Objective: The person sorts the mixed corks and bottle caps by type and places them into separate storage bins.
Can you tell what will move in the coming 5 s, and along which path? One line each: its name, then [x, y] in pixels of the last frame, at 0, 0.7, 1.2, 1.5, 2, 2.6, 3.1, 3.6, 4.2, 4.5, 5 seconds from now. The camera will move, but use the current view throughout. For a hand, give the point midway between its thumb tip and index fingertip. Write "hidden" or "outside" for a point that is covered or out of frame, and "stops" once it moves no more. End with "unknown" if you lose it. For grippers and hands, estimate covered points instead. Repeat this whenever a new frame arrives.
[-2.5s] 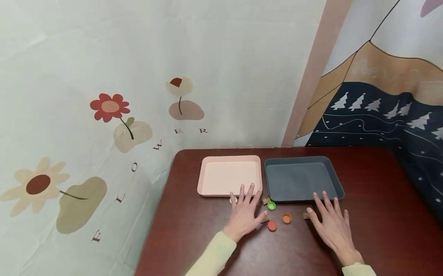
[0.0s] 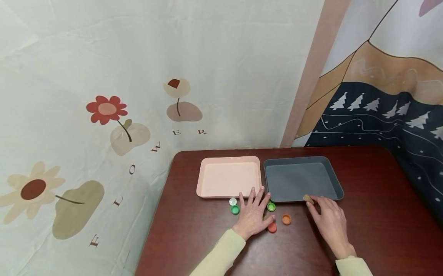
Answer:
brown cork: [308, 199] [302, 182] [298, 181] [298, 183] [296, 197] stops
right hand: [305, 201] [299, 184] [294, 182] [294, 183] [307, 187] [329, 190] [327, 192] stops

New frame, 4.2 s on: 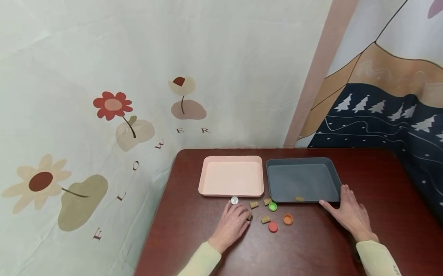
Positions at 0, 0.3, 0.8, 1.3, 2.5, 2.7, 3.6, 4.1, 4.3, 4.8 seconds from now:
brown cork: [249, 217] [250, 217] [250, 217] [255, 210] [282, 188] stops
left hand: [244, 219] [244, 219] [242, 217] [249, 210] [277, 188] [281, 188] [281, 185] [280, 183] [277, 185] [267, 196]

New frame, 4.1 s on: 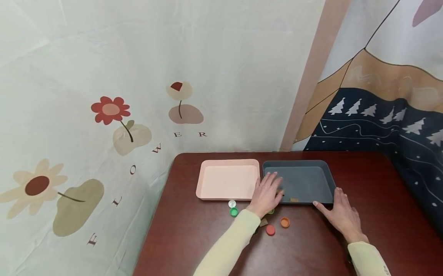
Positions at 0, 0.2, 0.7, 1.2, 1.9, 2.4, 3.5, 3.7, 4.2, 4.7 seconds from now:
brown cork: [264, 222] [264, 222] [264, 222] hidden hidden hidden [265, 224] [265, 223] [265, 211] [268, 200]
left hand: [277, 185] [274, 188] [264, 199] [260, 211] [263, 227] [261, 226] [259, 226] [259, 225] [260, 213] [264, 200]

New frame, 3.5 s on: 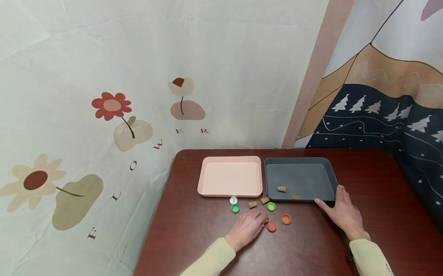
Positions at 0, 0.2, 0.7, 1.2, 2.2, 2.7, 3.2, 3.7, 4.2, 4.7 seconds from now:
brown cork: [266, 221] [266, 220] [266, 208] [269, 197] [281, 180] [283, 180] [275, 176] [267, 173] stops
left hand: [260, 222] [260, 222] [261, 210] [265, 197] [277, 179] [278, 180] [280, 182] [261, 183] [241, 190] [234, 201]

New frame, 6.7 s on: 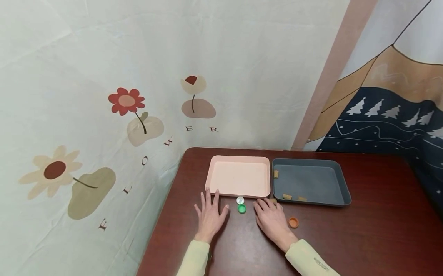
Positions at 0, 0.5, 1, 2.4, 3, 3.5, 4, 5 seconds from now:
brown cork: [257, 205] [258, 205] [262, 206] [306, 187] [311, 183] [308, 183] [308, 184] [308, 187]
left hand: [216, 199] [217, 200] [217, 200] [220, 199] [221, 200] [219, 199] [221, 200] [249, 205]
right hand: [249, 210] [254, 209] [255, 207] [302, 191] [307, 184] [304, 183] [303, 184] [332, 191]

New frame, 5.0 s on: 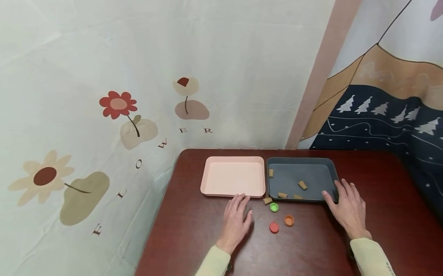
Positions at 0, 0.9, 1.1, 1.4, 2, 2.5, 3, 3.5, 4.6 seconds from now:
brown cork: [268, 200] [268, 200] [269, 200] [269, 200] [267, 203] [264, 204] [262, 199] [266, 196] [288, 185]
left hand: [244, 205] [264, 207] [265, 206] [263, 205] [261, 207] [258, 207] [257, 202] [260, 198] [284, 186]

